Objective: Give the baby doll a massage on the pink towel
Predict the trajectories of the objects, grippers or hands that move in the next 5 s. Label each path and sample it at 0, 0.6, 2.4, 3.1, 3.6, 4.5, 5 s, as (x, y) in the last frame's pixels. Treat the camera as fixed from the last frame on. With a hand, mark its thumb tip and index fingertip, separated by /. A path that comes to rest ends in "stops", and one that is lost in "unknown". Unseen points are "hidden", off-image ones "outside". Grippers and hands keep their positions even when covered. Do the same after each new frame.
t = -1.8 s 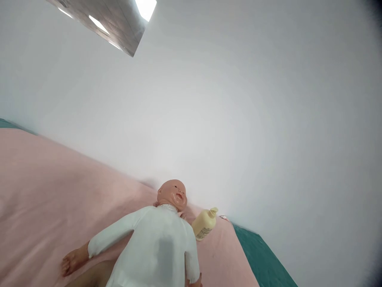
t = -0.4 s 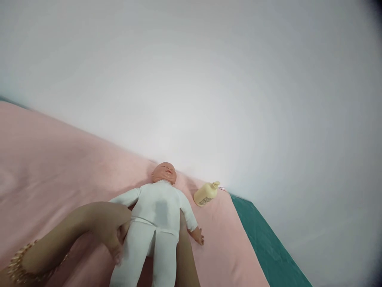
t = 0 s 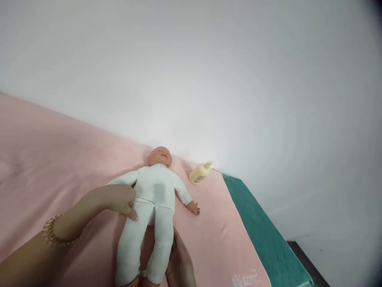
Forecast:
left hand: (136, 219)/(121, 210) (144, 219)/(126, 210) (164, 147)/(158, 151) (161, 147)/(158, 149) (163, 146)/(158, 149) (159, 148)/(157, 148) (164, 148)/(157, 149)

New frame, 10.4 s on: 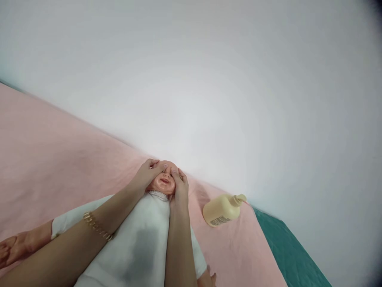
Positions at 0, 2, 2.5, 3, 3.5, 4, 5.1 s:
right hand: (173, 169)/(176, 168) (165, 188)/(180, 176) (164, 187)/(178, 176) (172, 185)/(179, 176) (163, 186)/(177, 176) (169, 185)/(177, 176) (167, 185)/(178, 176)

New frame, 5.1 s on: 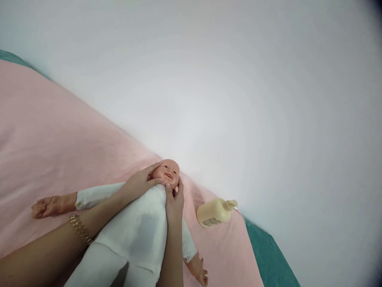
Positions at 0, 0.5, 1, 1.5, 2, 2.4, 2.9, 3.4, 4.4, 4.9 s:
right hand: (169, 182)/(179, 176) (177, 183)/(178, 177) (167, 183)/(179, 177) (172, 181)/(178, 176) (170, 180)/(177, 174) (168, 181)/(176, 175) (177, 180)/(177, 174) (167, 182)/(179, 177) (177, 182)/(180, 177) (168, 182)/(179, 177)

